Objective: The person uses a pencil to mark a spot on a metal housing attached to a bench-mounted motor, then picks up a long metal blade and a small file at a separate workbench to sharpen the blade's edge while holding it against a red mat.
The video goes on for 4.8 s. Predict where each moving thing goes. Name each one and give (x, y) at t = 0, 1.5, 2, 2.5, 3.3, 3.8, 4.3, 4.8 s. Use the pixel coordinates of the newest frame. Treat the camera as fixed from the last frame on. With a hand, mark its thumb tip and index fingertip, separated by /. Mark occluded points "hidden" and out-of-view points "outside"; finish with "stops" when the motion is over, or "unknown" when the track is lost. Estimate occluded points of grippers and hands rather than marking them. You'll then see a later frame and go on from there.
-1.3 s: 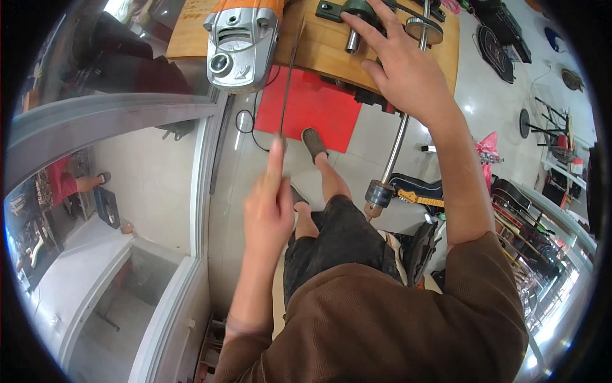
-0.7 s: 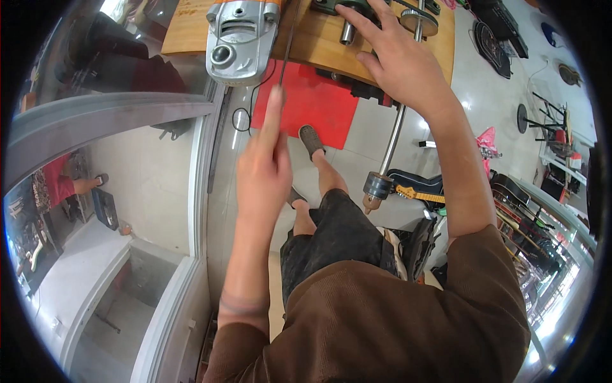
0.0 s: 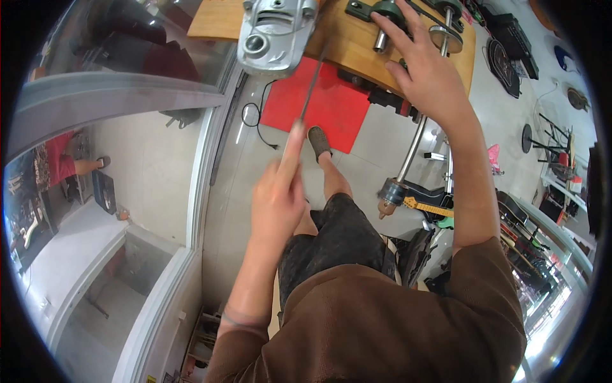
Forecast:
long thin saw blade with wooden handle: (307, 101) (303, 84) (303, 69) (298, 122) (301, 114) (278, 178) (273, 182) (356, 133)
left hand: (293, 171)/(293, 128) (289, 151)/(291, 107) (290, 149)/(289, 103) (290, 173)/(292, 134) (294, 171)/(293, 132) (279, 239)/(270, 215) (275, 243)/(265, 220) (334, 199)/(341, 165)
right hand: (400, 64)/(385, 17) (393, 60)/(383, 15) (395, 62)/(385, 17) (396, 61)/(385, 16) (396, 62)/(383, 17) (395, 56)/(383, 24) (351, 159)/(341, 141) (401, 109)/(404, 102)

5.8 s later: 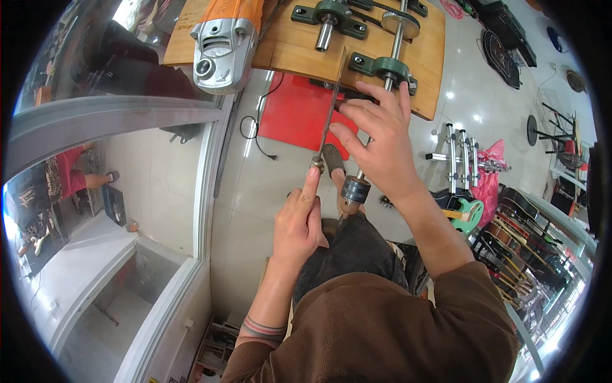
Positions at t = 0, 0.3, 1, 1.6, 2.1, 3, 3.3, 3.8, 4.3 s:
long thin saw blade with wooden handle: (324, 138) (325, 137) (329, 117) (336, 90) (327, 129) (326, 141) (327, 135) (324, 136) (339, 88)
left hand: (314, 201)/(313, 166) (314, 200)/(313, 166) (320, 183)/(320, 142) (322, 168)/(326, 123) (319, 189)/(320, 149) (314, 197)/(315, 160) (317, 189)/(318, 152) (313, 194)/(313, 158) (327, 164)/(327, 123)

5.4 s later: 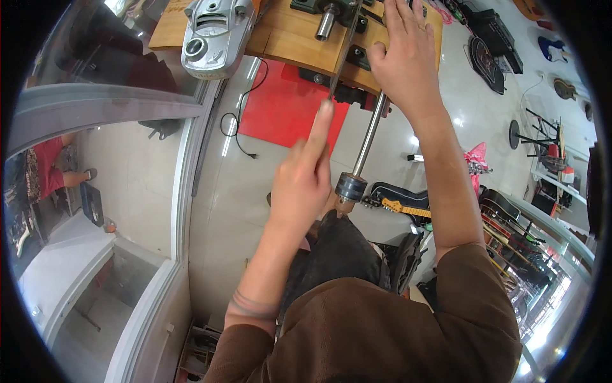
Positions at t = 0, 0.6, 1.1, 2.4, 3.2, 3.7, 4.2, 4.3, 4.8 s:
long thin saw blade with wooden handle: (335, 82) (316, 145) (331, 92) (318, 137) (327, 136) (344, 81) (332, 127) (316, 170) (232, 210)
left hand: (316, 167)/(319, 122) (306, 194)/(309, 156) (313, 171)/(316, 127) (307, 190)/(308, 153) (315, 188)/(320, 151) (327, 162)/(332, 114) (319, 195)/(322, 156) (304, 230)/(304, 201) (241, 265)/(226, 246)
right hand: (388, 43)/(400, 1) (389, 44)/(400, 0) (389, 42)/outside (391, 44)/outside (393, 42)/outside (392, 40)/outside (393, 41)/outside (392, 43)/(405, 0) (299, 68)/(286, 34)

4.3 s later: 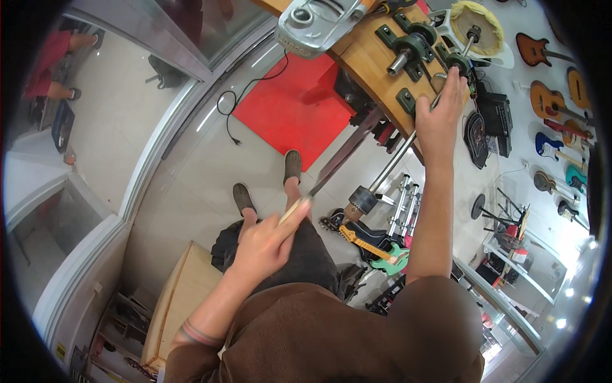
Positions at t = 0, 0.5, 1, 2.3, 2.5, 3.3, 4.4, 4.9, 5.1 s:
long thin saw blade with wooden handle: (326, 175) (227, 185) (193, 189) (288, 105) (290, 108) (308, 94) (229, 195) (347, 205) (411, 200)
left hand: (292, 227)/(308, 199) (212, 245)/(209, 220) (185, 245)/(177, 224) (250, 168)/(266, 125) (257, 167)/(272, 124) (272, 152)/(291, 107) (209, 226)/(215, 201) (334, 217)/(331, 206) (400, 210)/(396, 200)
right hand: (429, 96)/(456, 70) (351, 81)/(356, 48) (327, 105)/(329, 87) (308, 101)/(320, 109) (303, 97)/(316, 106) (404, 129)/(419, 96) (343, 269)/(347, 259) (373, 243)/(377, 233) (400, 246)/(396, 238)

